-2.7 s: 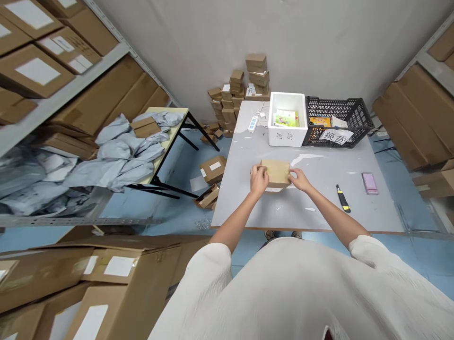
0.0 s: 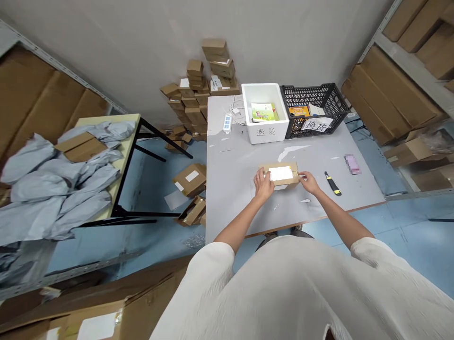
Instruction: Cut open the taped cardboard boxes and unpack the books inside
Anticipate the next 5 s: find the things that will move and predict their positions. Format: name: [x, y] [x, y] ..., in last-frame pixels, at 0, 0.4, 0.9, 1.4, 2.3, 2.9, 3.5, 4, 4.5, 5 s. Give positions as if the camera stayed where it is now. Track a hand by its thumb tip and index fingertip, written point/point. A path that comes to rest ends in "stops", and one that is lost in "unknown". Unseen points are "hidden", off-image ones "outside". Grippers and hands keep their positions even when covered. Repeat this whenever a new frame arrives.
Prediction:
small taped cardboard box: [279, 175] [277, 174] [277, 173] [277, 173] [279, 175] [278, 174] [278, 174] [283, 174] [287, 173] [288, 172]
black and yellow utility knife: [333, 184] [333, 184] [328, 179] [325, 176] [277, 173] [275, 170] [285, 170] [299, 167] [315, 166] [327, 163]
left hand: [271, 182]/[272, 173] [285, 183]/[286, 175] [291, 182]/[289, 173] [286, 184]/[287, 173] [266, 193]/[270, 180] [266, 193]/[270, 179] [268, 189]/[270, 178] [271, 186]/[272, 176] [276, 184]/[276, 177] [292, 183]/[292, 172]
right hand: [300, 178]/[298, 175] [316, 181]/[314, 178] [327, 187]/[327, 182] [323, 180]/[322, 177] [281, 173]/[278, 172] [280, 172]/[278, 172] [288, 169]/[286, 171] [304, 168]/[300, 170] [319, 167]/[315, 168] [328, 165]/[323, 165]

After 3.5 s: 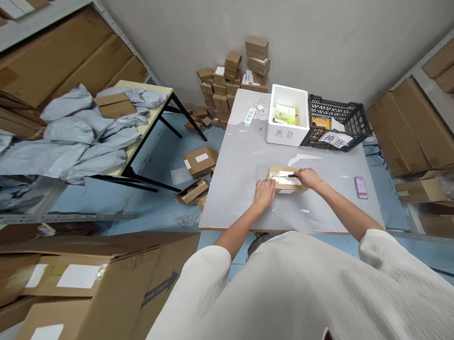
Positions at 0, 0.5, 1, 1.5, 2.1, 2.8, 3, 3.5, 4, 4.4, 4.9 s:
small taped cardboard box: [286, 178] [290, 179] [294, 179] stops
black and yellow utility knife: [294, 176] [308, 177] [324, 180] [336, 180] [329, 183] [329, 185] [334, 191] [332, 184] [328, 187] [333, 179] [310, 172]
left hand: [273, 190]/[277, 180] [276, 188]/[279, 179] [281, 187]/[282, 180] [297, 191]/[299, 180] [299, 192]/[301, 181] [299, 192]/[301, 182] [300, 191]/[301, 181] [301, 179]/[303, 171] [301, 180]/[303, 171] [301, 181]/[302, 172] [290, 191]/[290, 179]
right hand: [297, 176]/[295, 177] [312, 179]/[308, 179] [328, 182]/[323, 182] [337, 183]/[332, 181] [329, 184]/[324, 184] [325, 188]/[325, 189] [328, 193]/[328, 195] [331, 185]/[325, 184] [327, 190]/[321, 184] [332, 184]/[329, 177] [308, 176]/[306, 173]

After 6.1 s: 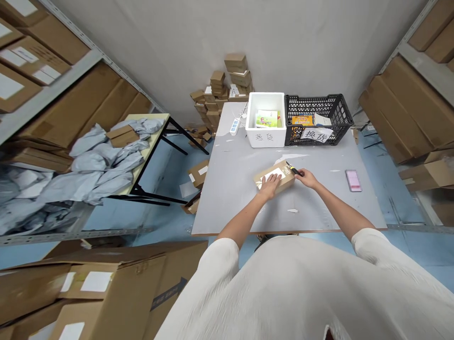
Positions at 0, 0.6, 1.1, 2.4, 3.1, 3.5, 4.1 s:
black and yellow utility knife: [296, 171] [302, 181] [299, 182] [301, 186] [307, 183] [306, 187] [305, 187]
left hand: [275, 194]/[282, 176] [279, 194]/[282, 185] [278, 196]/[283, 186] [278, 182]/[281, 172] [279, 184]/[282, 174] [278, 182]/[280, 174] [265, 194]/[260, 177]
right hand: [295, 176]/[296, 174] [301, 183]/[302, 184] [299, 185]/[301, 187] [303, 191]/[298, 183] [309, 186]/[306, 179] [307, 191]/[303, 183] [306, 191]/[304, 187]

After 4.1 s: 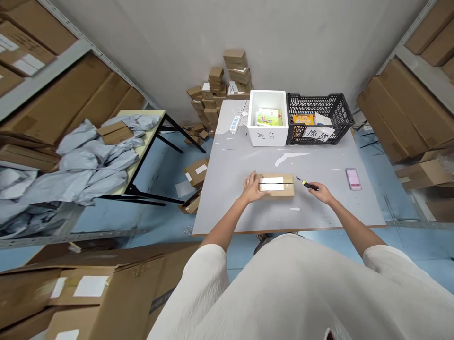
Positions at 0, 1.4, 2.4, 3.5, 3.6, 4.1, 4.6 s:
small taped cardboard box: [275, 185] [281, 193] [282, 176] stops
black and yellow utility knife: [308, 185] [304, 190] hidden [277, 173] stops
left hand: [268, 192]/[263, 176] [267, 199]/[261, 195] [266, 182]/[264, 173] stops

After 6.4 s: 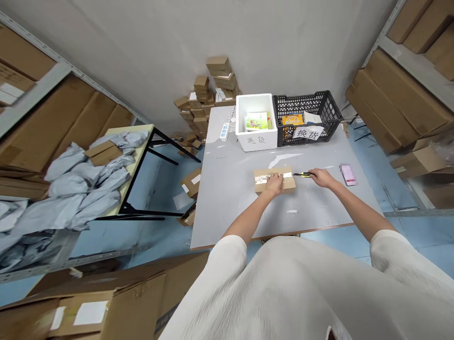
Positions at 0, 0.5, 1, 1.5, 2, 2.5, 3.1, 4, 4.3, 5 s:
small taped cardboard box: [275, 179] [274, 181] [274, 180] [275, 179] [274, 180] [274, 182] [273, 181] [273, 185] [266, 186] [265, 188]
black and yellow utility knife: [306, 175] [300, 176] [308, 178] [304, 179] [304, 176] [298, 171] [288, 175] [292, 176] [289, 184] [296, 184]
left hand: [282, 190]/[283, 179] [281, 192]/[283, 180] [281, 182]/[282, 175] [279, 178]/[278, 166] [278, 178]/[277, 170] [280, 186]/[278, 174] [266, 188]/[266, 184] [274, 201]/[276, 178] [273, 197]/[277, 183] [276, 200]/[278, 189]
right hand: [311, 175]/[307, 174] [306, 174]/[301, 175] [308, 179]/[307, 179] [305, 182]/[301, 176] [308, 179]/[304, 173] [298, 176]/[296, 171] [289, 180]/[288, 177] [290, 178]/[290, 176] [284, 186]/[287, 184] [299, 184]/[297, 186]

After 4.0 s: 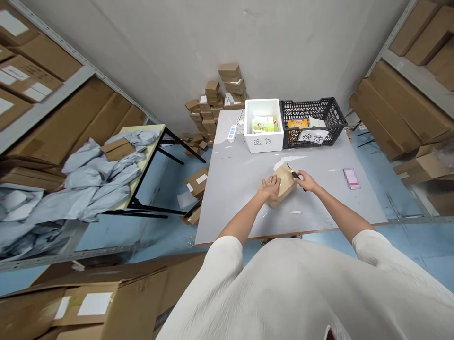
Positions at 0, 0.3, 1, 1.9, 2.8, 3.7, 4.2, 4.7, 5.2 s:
small taped cardboard box: [278, 185] [271, 186] [270, 187] [271, 188] [270, 187] [271, 189] [275, 190] [287, 189] [288, 188]
black and yellow utility knife: [297, 177] [294, 184] [301, 184] [298, 185] [302, 187] [304, 187] [310, 186] [326, 189] [337, 181]
left hand: [279, 200]/[281, 179] [278, 197]/[282, 183] [281, 200]/[283, 189] [281, 201]/[283, 189] [279, 187]/[284, 176] [281, 189]/[284, 177] [286, 189]/[288, 178] [297, 189]/[298, 177] [298, 186]/[298, 177]
right hand: [295, 179]/[295, 177] [289, 186]/[292, 184] [303, 185]/[302, 187] [299, 187]/[299, 189] [303, 187]/[301, 189] [304, 190]/[301, 184] [312, 190]/[310, 185] [327, 192]/[327, 189] [338, 184]/[339, 182]

